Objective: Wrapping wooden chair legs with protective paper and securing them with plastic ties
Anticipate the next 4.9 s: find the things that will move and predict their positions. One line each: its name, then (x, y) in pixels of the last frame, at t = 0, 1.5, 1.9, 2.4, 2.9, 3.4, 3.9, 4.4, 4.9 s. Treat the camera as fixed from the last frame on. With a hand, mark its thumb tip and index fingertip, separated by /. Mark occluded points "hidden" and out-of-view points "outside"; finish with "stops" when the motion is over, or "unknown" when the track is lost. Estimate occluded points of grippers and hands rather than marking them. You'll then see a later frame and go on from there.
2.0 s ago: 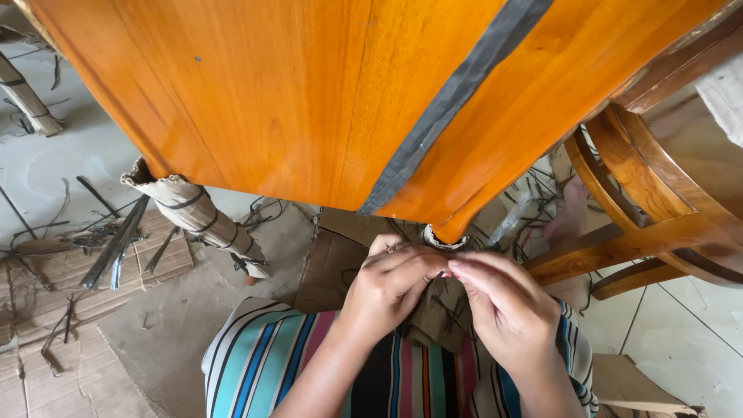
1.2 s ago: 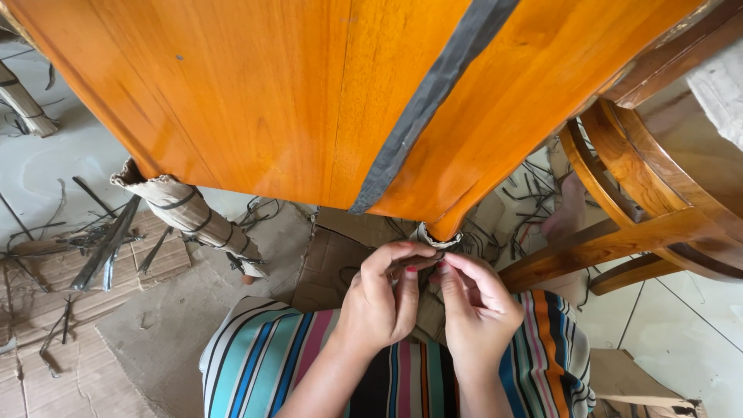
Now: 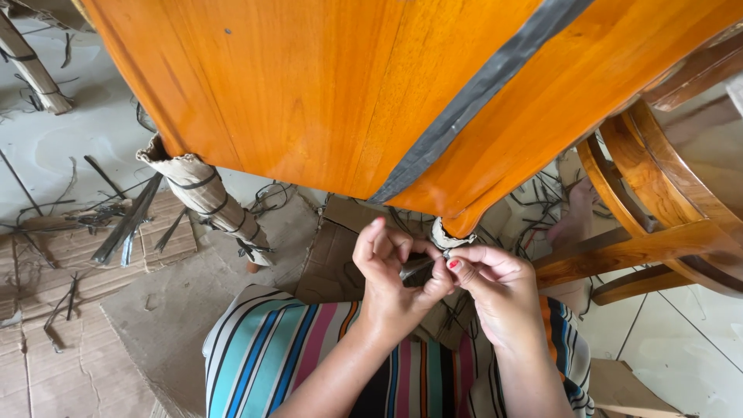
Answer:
corrugated cardboard leg wrap: (445, 239) (445, 239) (445, 239) (422, 236) (424, 241) (433, 240) (428, 242) (426, 244) (424, 246)
black plastic tie: (432, 262) (455, 246) stops
black plastic tie: hidden (415, 304) (466, 277) (431, 284) (439, 291) (468, 286) (426, 286) (430, 279) (429, 271)
left hand: (443, 261)/(386, 223) outside (413, 287)/(377, 246) (410, 231)/(402, 228) (414, 241)/(424, 226) (436, 253)/(422, 235) (421, 267)/(433, 225) (417, 243)/(413, 207) (412, 229)/(421, 239)
right hand: (454, 266)/(452, 252) (416, 305)/(415, 288) (471, 273)/(467, 264) (449, 261)/(455, 247) (444, 254)/(448, 254) (478, 246)/(486, 231) (439, 259)/(437, 241) (438, 255)/(435, 242) (438, 254)/(432, 266)

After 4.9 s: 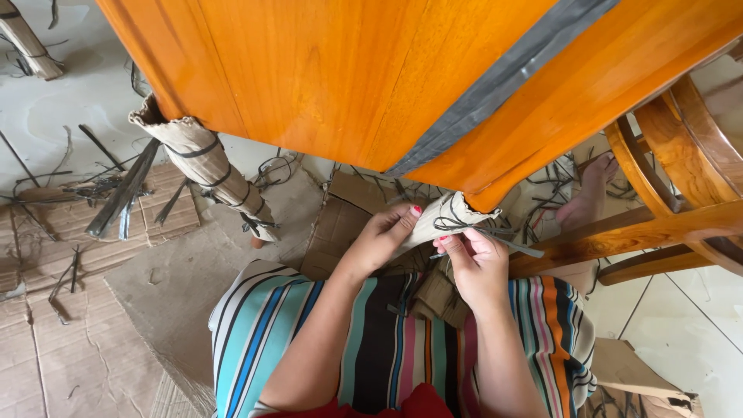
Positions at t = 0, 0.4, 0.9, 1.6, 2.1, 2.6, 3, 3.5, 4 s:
black plastic tie: (435, 250) (420, 200) (403, 222) (467, 249) (469, 250) (468, 250) (462, 257) (461, 248) (466, 266)
left hand: (419, 205)/(428, 216) (429, 206)/(440, 203) (428, 237)/(421, 232) (446, 247)/(456, 245) (445, 245)/(459, 236) (452, 255)/(461, 238) (440, 244)/(459, 237) (448, 247)/(450, 247) (454, 258)/(461, 259)
right hand: (445, 232)/(439, 244) (446, 232)/(444, 233) (443, 230)/(447, 212) (457, 227)/(461, 228) (476, 225)/(481, 225) (445, 275)/(455, 275) (465, 272)/(469, 269) (475, 249)/(479, 228) (462, 250)/(455, 246)

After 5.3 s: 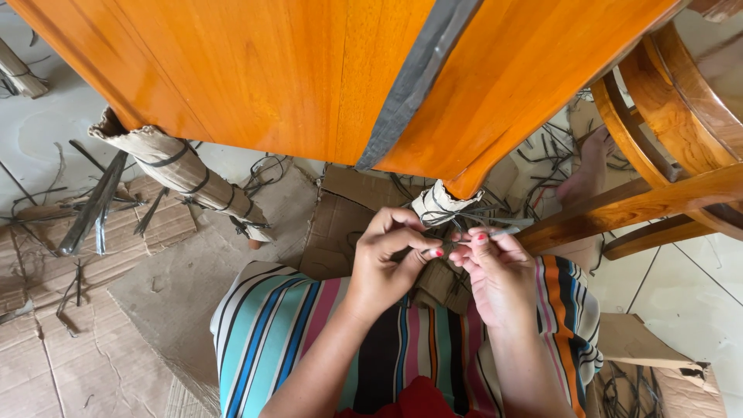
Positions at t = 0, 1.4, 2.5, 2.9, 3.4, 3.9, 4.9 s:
black plastic tie: (450, 242) (420, 230) (448, 229) (430, 250) (422, 239) (431, 236) (413, 227)
left hand: (438, 244)/(437, 244) (391, 249)/(393, 233) (437, 246)/(441, 247) (446, 251)/(434, 244) (436, 247)/(428, 250) (429, 249)/(429, 248) (413, 229)/(418, 205)
right hand: (481, 236)/(472, 229) (467, 222)/(457, 225) (485, 240)/(465, 248) (404, 292)/(400, 297) (447, 244)/(425, 246) (438, 239)/(431, 243) (440, 227)/(422, 231)

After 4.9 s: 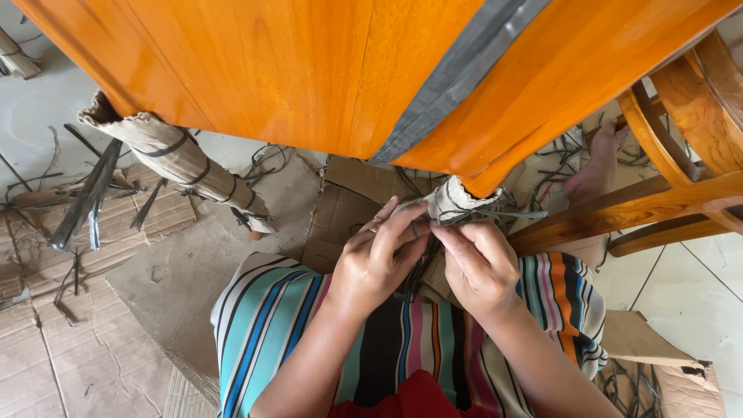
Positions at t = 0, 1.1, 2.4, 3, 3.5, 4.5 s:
corrugated cardboard leg wrap: (442, 203) (442, 203) (442, 203) (442, 203) (442, 203) (425, 211)
left hand: (422, 225)/(429, 200) (434, 239)/(406, 201) (417, 228)/(414, 214) (403, 215)/(425, 219) (407, 214)/(421, 216) (412, 230)/(400, 201)
right hand: (450, 223)/(432, 228) (439, 236)/(440, 237) (433, 226)/(440, 238) (436, 220)/(444, 237) (441, 227)/(437, 242) (503, 260)/(498, 265)

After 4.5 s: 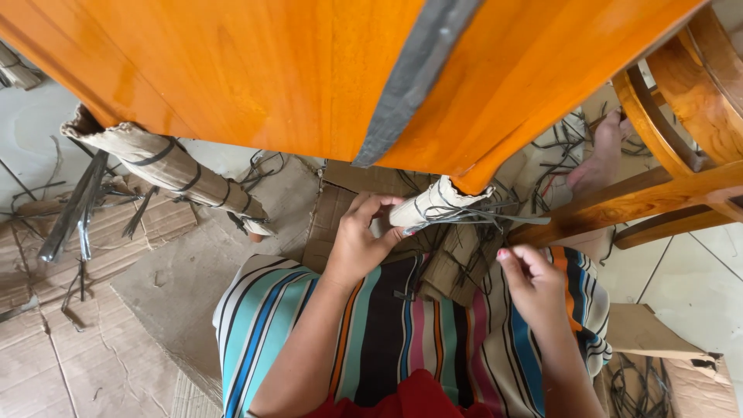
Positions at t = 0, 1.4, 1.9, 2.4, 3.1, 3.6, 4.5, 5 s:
corrugated cardboard leg wrap: (420, 209) (393, 212) (406, 212) (417, 211) (417, 211) (421, 209) (419, 211) (426, 206)
black plastic tie: hidden (465, 262) (468, 264) (486, 241) (474, 233) (449, 228) (431, 231) (428, 235)
left hand: (409, 229)/(397, 200) (414, 235)/(388, 210) (420, 234)/(401, 214) (420, 231)/(399, 208) (421, 235)/(402, 207) (394, 220)/(407, 203) (385, 201)/(390, 174) (389, 205)/(397, 202)
right hand: (503, 255)/(498, 261) (469, 264)/(468, 249) (473, 270)/(471, 257) (505, 250)/(495, 237) (490, 250)/(482, 239) (467, 228)/(455, 225) (448, 220)/(442, 227) (443, 230)/(439, 234)

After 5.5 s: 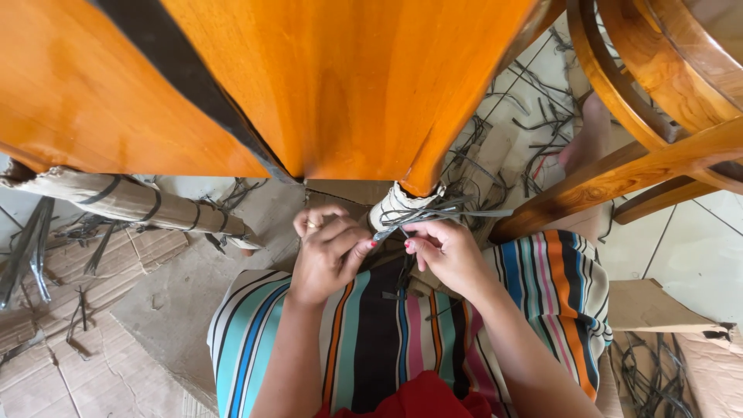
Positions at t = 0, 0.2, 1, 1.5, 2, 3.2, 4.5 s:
black plastic tie: (402, 235) (396, 250) (384, 256) (362, 256) (367, 249) (382, 252) (387, 241)
left hand: (372, 240)/(367, 243) (382, 253)/(380, 255) (380, 247)/(386, 250) (379, 248)/(382, 249) (372, 234)/(372, 224) (362, 247)/(361, 255) (320, 221)/(328, 242)
right hand: (411, 242)/(406, 243) (415, 247)/(407, 244) (387, 267)/(381, 267) (388, 255)/(383, 245) (378, 254)/(373, 252) (397, 266)/(390, 256) (409, 239)/(404, 237)

